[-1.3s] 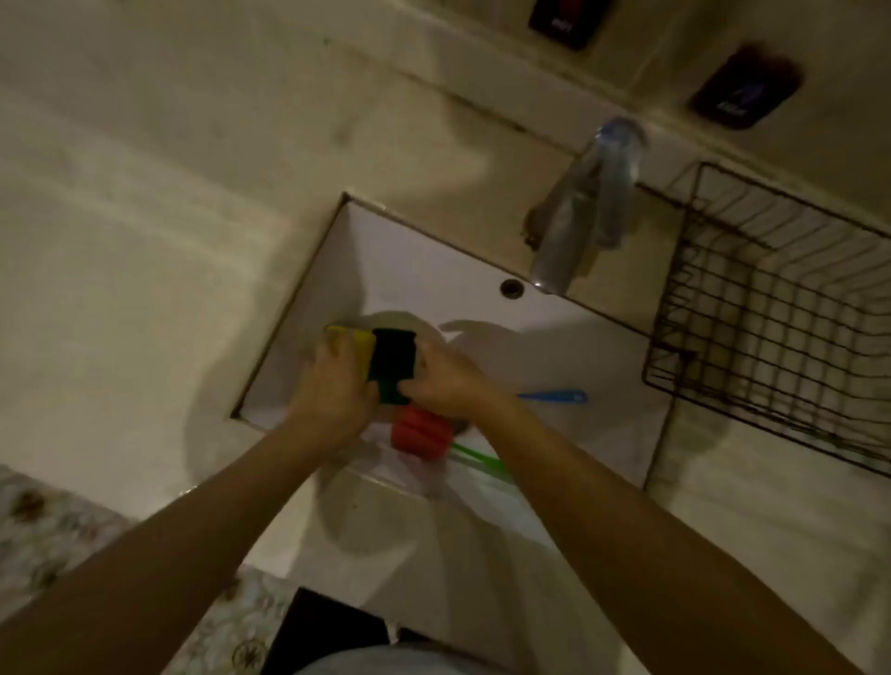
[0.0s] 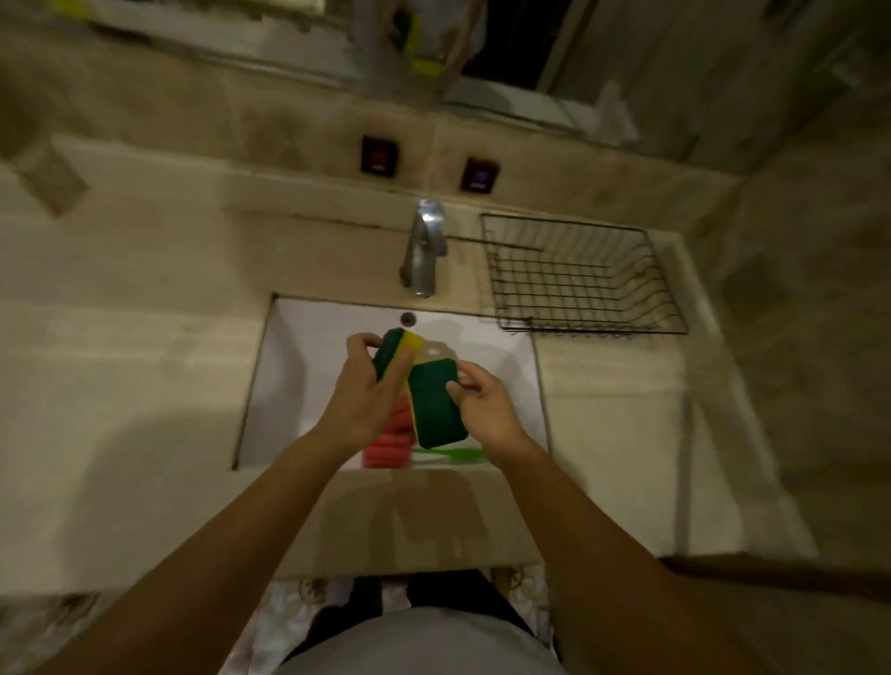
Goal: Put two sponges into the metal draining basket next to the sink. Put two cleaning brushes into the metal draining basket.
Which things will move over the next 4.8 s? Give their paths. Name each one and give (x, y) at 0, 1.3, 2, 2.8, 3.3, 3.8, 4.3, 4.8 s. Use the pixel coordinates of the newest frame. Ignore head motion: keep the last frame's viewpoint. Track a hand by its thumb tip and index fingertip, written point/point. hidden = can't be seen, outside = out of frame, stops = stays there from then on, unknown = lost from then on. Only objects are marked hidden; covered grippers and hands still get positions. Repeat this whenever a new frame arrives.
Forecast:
green and yellow sponge: (397, 355) (531, 265) (532, 271) (532, 279) (532, 279) (532, 279) (532, 279) hidden
green and yellow sponge: (437, 402) (614, 287) (525, 263) stops
red sponge brush with blue handle: (400, 416) (400, 416) (400, 416) (411, 415) (402, 449) (414, 399) (506, 301) (520, 329)
red sponge brush with green handle: (418, 451) (418, 451) (418, 451) (418, 451) (420, 443) (433, 406) (521, 361) (538, 316)
left hand: (412, 343)/(388, 345) (534, 289)/(539, 259) (499, 298)/(495, 279) (437, 421)/(433, 415) (443, 415)/(443, 415) (472, 396)/(469, 398) (549, 361)/(560, 361) (562, 313)/(568, 313)
right hand: (447, 384)/(446, 365) (623, 275)/(623, 254) (516, 248)/(503, 245) (455, 392)/(445, 391) (451, 395)/(445, 395) (485, 385)/(475, 385) (585, 317)/(573, 314) (580, 299)/(570, 298)

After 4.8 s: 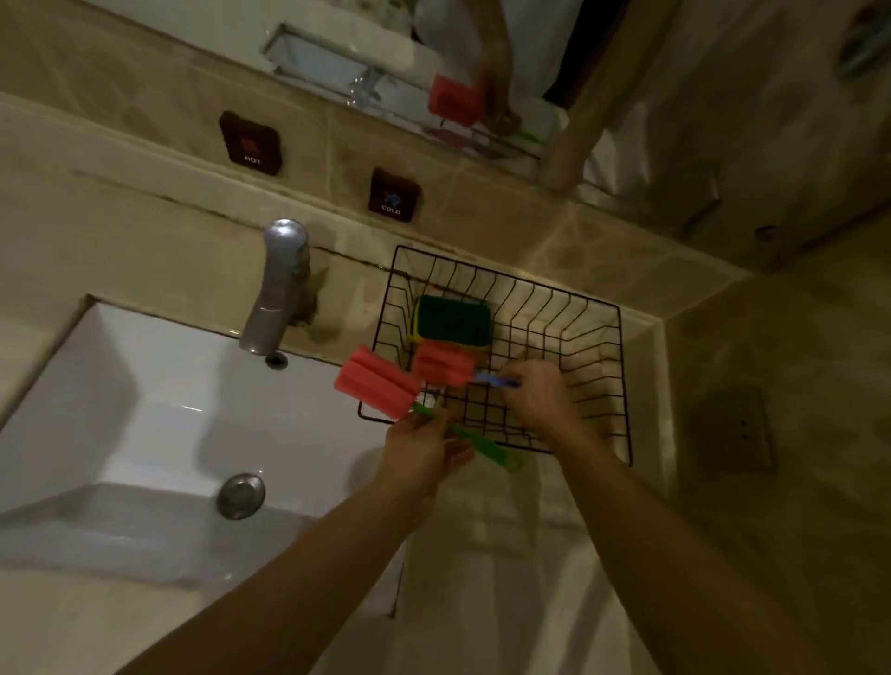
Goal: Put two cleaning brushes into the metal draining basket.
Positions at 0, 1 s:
red sponge brush with green handle: (420, 409) (462, 392)
left hand: (447, 417)/(459, 416) (500, 384)/(506, 380)
right hand: (504, 385)/(495, 378) (488, 364)/(480, 361)

